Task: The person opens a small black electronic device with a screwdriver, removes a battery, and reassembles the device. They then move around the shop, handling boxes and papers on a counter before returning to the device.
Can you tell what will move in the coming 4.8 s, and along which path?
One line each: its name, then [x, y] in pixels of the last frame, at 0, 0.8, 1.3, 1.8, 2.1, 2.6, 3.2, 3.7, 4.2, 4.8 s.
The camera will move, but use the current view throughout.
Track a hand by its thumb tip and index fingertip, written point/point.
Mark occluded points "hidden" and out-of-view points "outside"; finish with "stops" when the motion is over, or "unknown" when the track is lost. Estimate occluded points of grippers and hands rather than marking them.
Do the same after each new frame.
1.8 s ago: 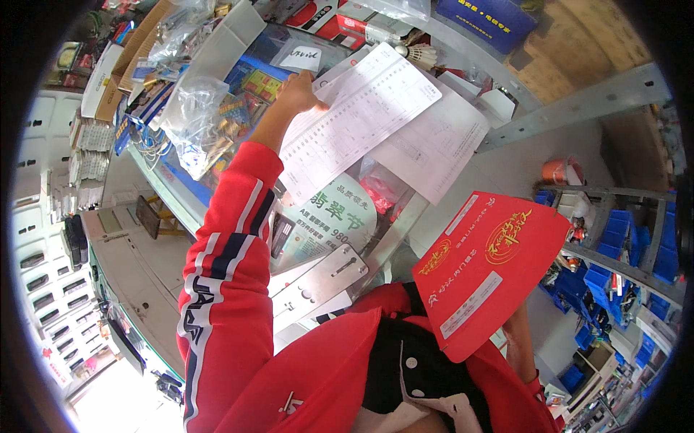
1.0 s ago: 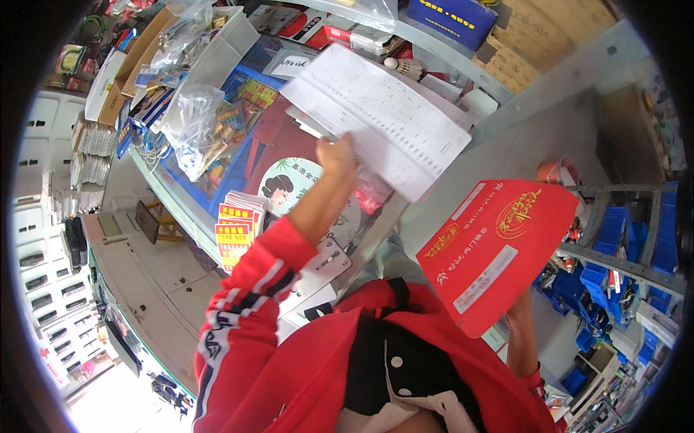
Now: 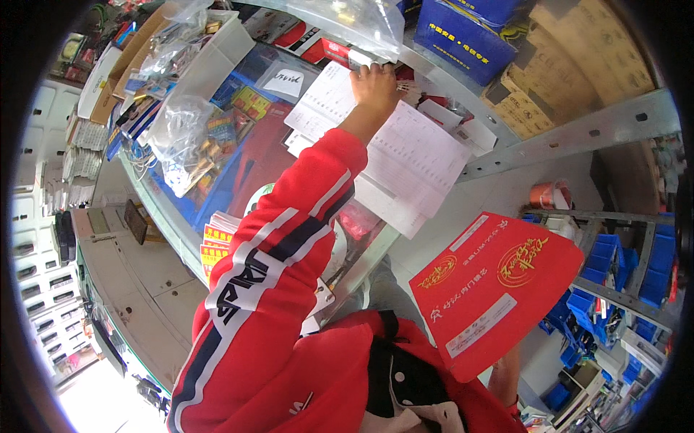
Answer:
red cardboard box: [494, 290] [481, 265] [413, 162] [406, 169] stops
white shuttlecock: [403, 89] [266, 182] [242, 246] [201, 281] [195, 306] [231, 288] [214, 280] [202, 239] stops
stack of red and yellow stickers: [219, 244] [219, 244] [219, 244] [219, 244] [219, 244] [239, 250] [234, 245] [306, 223] [252, 227] [283, 195]
left hand: [401, 90]/[389, 69] [261, 180]/[253, 166] [231, 247]/[226, 232] [193, 283]/[187, 273] [185, 304]/[183, 295] [217, 270]/[230, 269] [199, 264]/[210, 258] [208, 233]/[192, 221] [255, 240]/[248, 221] [232, 233]/[227, 215]
right hand: [496, 306]/[496, 294] [491, 279]/[486, 259] [451, 182]/[447, 174] [458, 208]/[453, 206] [294, 262]/[287, 243] [232, 221]/[257, 204] [233, 232]/[237, 219] [315, 216]/[315, 195] [270, 229]/[269, 204] [299, 206]/[299, 184]

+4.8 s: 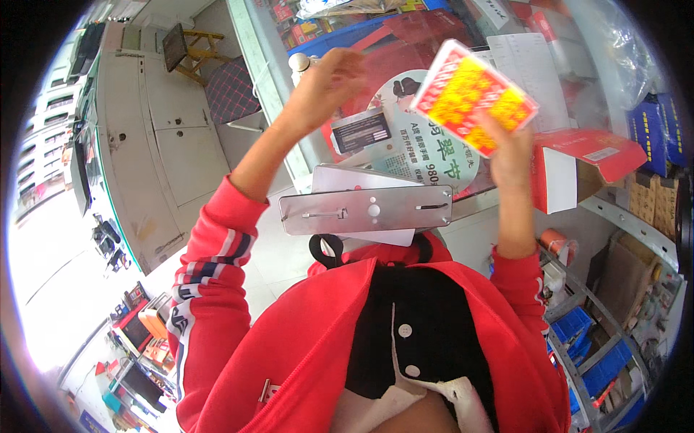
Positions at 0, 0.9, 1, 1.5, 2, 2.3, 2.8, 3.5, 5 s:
stack of red and yellow stickers: [473, 97] [515, 108] stops
clear plastic bag with blue parts: [336, 6] [336, 6] [336, 6] [336, 6] outside outside outside outside [520, 39]
long metal plate: [367, 210] [367, 210] [367, 210] [367, 210] [367, 210] [367, 210] [367, 210] [367, 210] [354, 203]
left hand: [371, 90]/[369, 68] [485, 95]/[482, 92] [482, 99]/[477, 95] [481, 92]/[469, 74] outside outside outside outside [279, 187]/[276, 168]
right hand: [475, 117]/[481, 99] [511, 229]/[544, 198] [517, 230]/[544, 203] [512, 218]/[528, 192] [500, 200]/[512, 175] [492, 192]/[497, 171] [490, 195]/[492, 175] [491, 193]/[489, 177] [412, 227]/[403, 166]

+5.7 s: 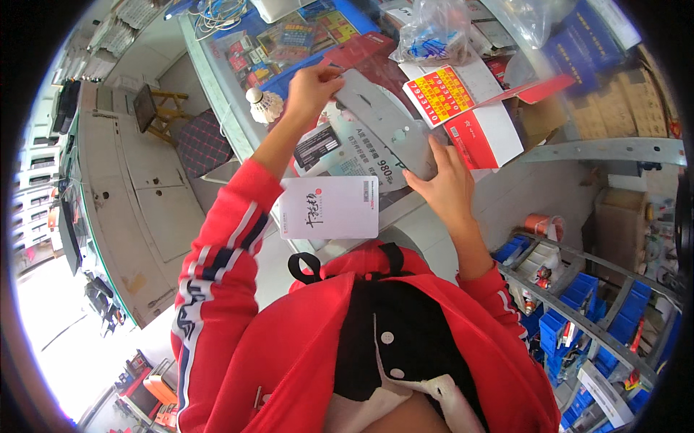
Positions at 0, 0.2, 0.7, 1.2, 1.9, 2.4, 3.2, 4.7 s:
long metal plate: [385, 122] [399, 115] [398, 118] [370, 78] [370, 78] [370, 78] hidden hidden
small white box with calligraphy: [330, 207] [330, 207] [330, 207] [323, 202] [402, 117] [394, 118] [337, 110] [337, 110]
coiled white cable: [220, 15] [220, 15] [220, 15] [220, 15] [220, 15] [220, 15] [220, 15] [252, 35]
left hand: [340, 82]/[338, 72] [366, 74]/[366, 66] [352, 90]/[350, 73] [287, 209]/[278, 185] [290, 211]/[283, 190] [267, 238]/[258, 219] [140, 246]/[139, 239] [135, 151]/[138, 145]
right hand: [411, 176]/[431, 139] [411, 162]/[436, 135] [412, 162]/[436, 135] [358, 228]/[346, 173] [403, 154]/[437, 114] [389, 156]/[413, 120] [190, 72]/[195, 43] [243, 50]/[266, 25]

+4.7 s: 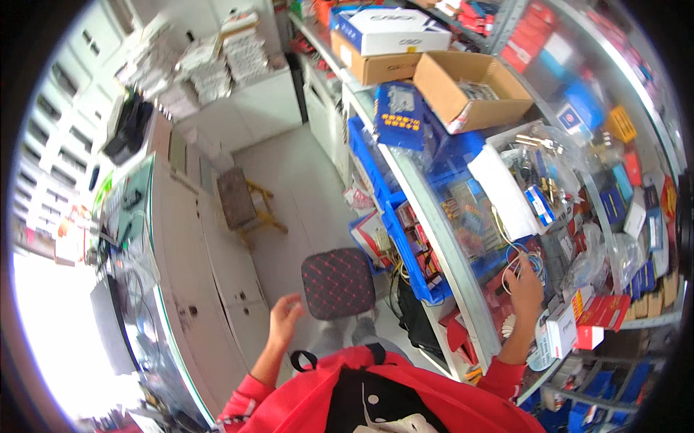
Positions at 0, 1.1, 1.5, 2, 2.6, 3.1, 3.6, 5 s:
coiled white cable: [523, 268] [516, 290] [514, 296] stops
white and blue CGDI box stacked with a flat brown box: [388, 41] [388, 41] [388, 41] [388, 41] [388, 41] [388, 41] [388, 41] [421, 37]
left hand: [300, 305]/[298, 295] [169, 215]/[165, 204] [166, 37]/[164, 28] outside outside outside [330, 41]/[341, 34] [381, 47]/[396, 35]
right hand: [507, 273]/[523, 254] [423, 228]/[437, 215] [425, 261]/[452, 244] [447, 144]/[478, 128] [421, 46]/[468, 73] [378, 49]/[415, 57] [339, 79]/[378, 90] [402, 70]/[424, 65]

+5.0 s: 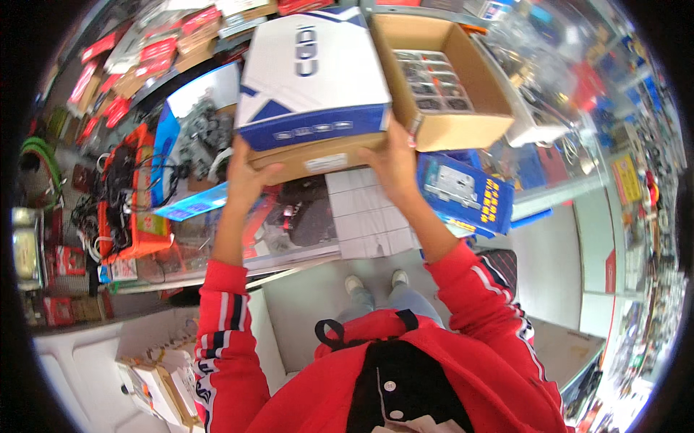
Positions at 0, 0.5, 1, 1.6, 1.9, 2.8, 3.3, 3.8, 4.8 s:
blue lock box with yellow lettering: [464, 193] [464, 193] [462, 179] [506, 187] [506, 187] hidden hidden hidden hidden
stool with black and red quilted seat: [499, 271] [499, 271] [499, 271] [499, 271] [499, 271] [490, 303] [497, 322] stops
left hand: [282, 166]/[257, 130] [360, 216]/[349, 189] [399, 204]/[387, 203] [486, 241]/[497, 221] [519, 223]/[543, 208] [521, 198]/[542, 193] [524, 198]/[545, 196] [523, 198]/[545, 198] [550, 244]/[562, 240]
right hand: [364, 150]/[384, 113] [492, 226]/[517, 212] [486, 195]/[498, 181] [487, 309]/[489, 303] [473, 339]/[476, 338] [495, 323]/[484, 325] [496, 341]/[497, 344] [494, 391]/[500, 388] [542, 383]/[553, 388]

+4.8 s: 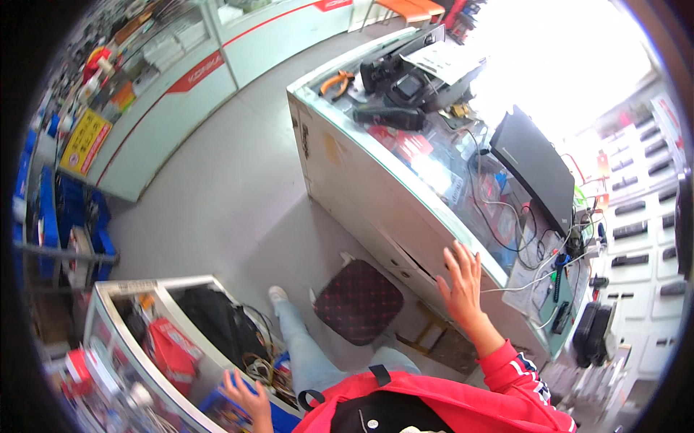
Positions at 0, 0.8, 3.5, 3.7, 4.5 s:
black electric shaver: [388, 117] [388, 117] [507, 22] [521, 35] [583, 129]
left hand: [253, 385]/[231, 371] [158, 237]/[148, 208] [514, 11]/[517, 18] [530, 27]/[530, 34] [597, 123]/[596, 128]
right hand: [441, 276]/[448, 247] [410, 174]/[440, 168] unknown

